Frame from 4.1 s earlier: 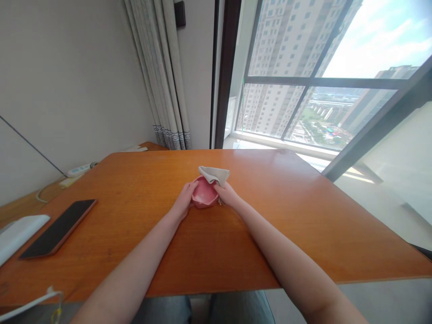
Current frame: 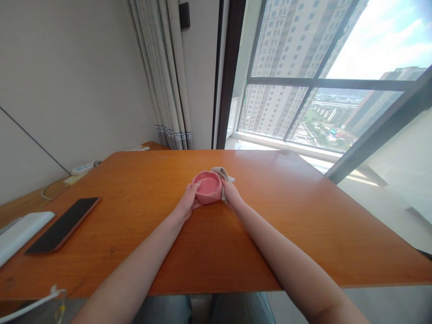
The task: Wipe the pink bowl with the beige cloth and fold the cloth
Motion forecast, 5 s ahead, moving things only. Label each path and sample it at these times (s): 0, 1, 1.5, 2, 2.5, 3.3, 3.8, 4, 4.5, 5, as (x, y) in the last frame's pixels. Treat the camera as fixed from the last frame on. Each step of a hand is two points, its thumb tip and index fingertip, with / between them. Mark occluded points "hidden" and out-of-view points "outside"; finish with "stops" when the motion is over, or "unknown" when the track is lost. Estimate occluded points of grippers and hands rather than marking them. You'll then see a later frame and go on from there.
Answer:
pink bowl: (207, 187) (208, 184) (205, 185) (188, 177) (217, 179) (274, 177) stops
beige cloth: (223, 178) (223, 180) (223, 182) (206, 203) (208, 206) (206, 195) (214, 199) (211, 195) (210, 186) (211, 185)
left hand: (200, 181)/(202, 181) (201, 182)/(200, 182) (202, 183)/(200, 180) (178, 176)/(183, 172) (204, 182)/(208, 180) (214, 211)/(214, 208) (209, 192)/(209, 191) (199, 184)/(198, 185) (174, 182)/(170, 176) (201, 199)/(203, 198)

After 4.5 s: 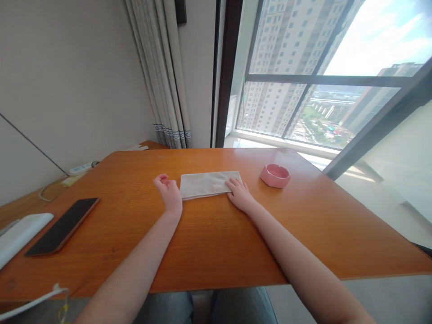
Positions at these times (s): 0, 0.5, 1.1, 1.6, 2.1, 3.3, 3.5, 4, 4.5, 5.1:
beige cloth: (210, 184) (211, 184) (212, 190) (210, 190) (210, 189) (203, 189) (204, 189) (209, 191) (231, 199) (294, 210)
left hand: (174, 181)/(169, 176) (201, 198)/(203, 197) (205, 192)/(206, 188) (188, 188)/(183, 182) (186, 188)/(183, 191) (215, 200)/(221, 198) (214, 199)/(220, 197) (203, 184)/(206, 177) (212, 197)/(211, 187) unknown
right hand: (228, 192)/(225, 183) (235, 195)/(231, 194) (221, 189)/(222, 185) (222, 191)/(229, 180) (226, 188)/(234, 179) (218, 200)/(218, 187) (218, 200)/(218, 186) (225, 193)/(222, 179) (215, 200)/(215, 188) (280, 212)/(275, 197)

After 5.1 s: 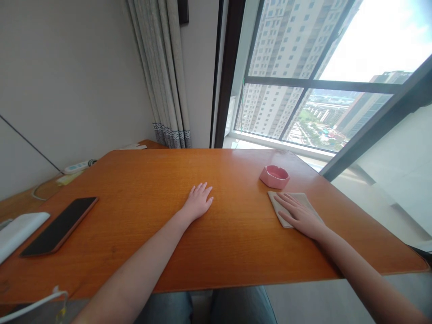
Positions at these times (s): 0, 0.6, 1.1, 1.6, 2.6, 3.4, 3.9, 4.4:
pink bowl: (275, 176) (275, 176) (275, 176) (275, 176) (203, 182) (138, 178) stops
right hand: (280, 212)/(275, 197) (215, 194)/(215, 183) (209, 193)/(206, 184) (256, 174)/(264, 162) (209, 191)/(209, 183) (213, 189)/(211, 185) (213, 190)/(211, 186) (294, 200)/(292, 198)

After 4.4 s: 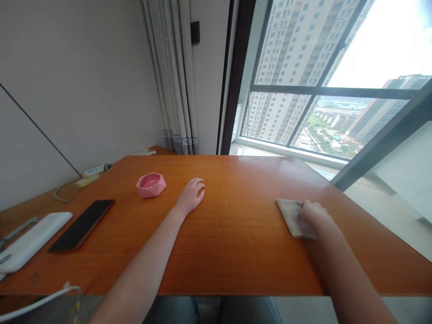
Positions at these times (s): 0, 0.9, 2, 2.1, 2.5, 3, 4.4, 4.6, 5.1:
pink bowl: (151, 184) (151, 184) (151, 184) (151, 184) (152, 184) (216, 185) (222, 194) stops
beige cloth: (299, 219) (128, 225) (129, 224) (129, 224) (129, 224) (129, 224) (146, 228) (179, 206) (232, 186)
left hand: (204, 192)/(206, 190) (159, 214)/(154, 209) (205, 179)/(207, 168) (182, 171)/(178, 160) (166, 185)/(160, 184) (224, 199)/(220, 197) (145, 215)/(141, 212) (177, 199)/(179, 192) (220, 179)/(216, 180)
right hand: (304, 210)/(302, 207) (224, 199)/(219, 197) (228, 194)/(224, 190) (228, 194)/(223, 190) (228, 194)/(223, 190) (234, 182)/(226, 179) (241, 183)/(245, 168) (242, 178)/(238, 166) (238, 177)/(233, 175)

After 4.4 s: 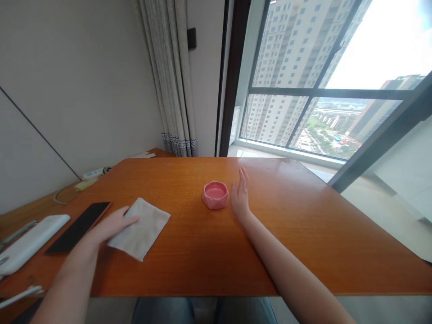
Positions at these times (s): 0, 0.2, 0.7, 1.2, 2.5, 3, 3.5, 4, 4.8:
pink bowl: (216, 194) (216, 194) (214, 193) (212, 191) hidden (206, 183) (207, 182) (208, 182) (203, 182)
beige cloth: (140, 229) (170, 206) (224, 186) (219, 193) (216, 191) (215, 194) (217, 195) (216, 195) (212, 197)
left hand: (141, 216)/(137, 214) (171, 200)/(173, 193) (213, 180)/(210, 181) (216, 201)/(205, 182) unknown
right hand: (234, 184)/(239, 169) (235, 179)/(232, 167) (231, 178)/(228, 176) (214, 211)/(210, 197) (208, 199)/(205, 193) (209, 199)/(207, 197) stops

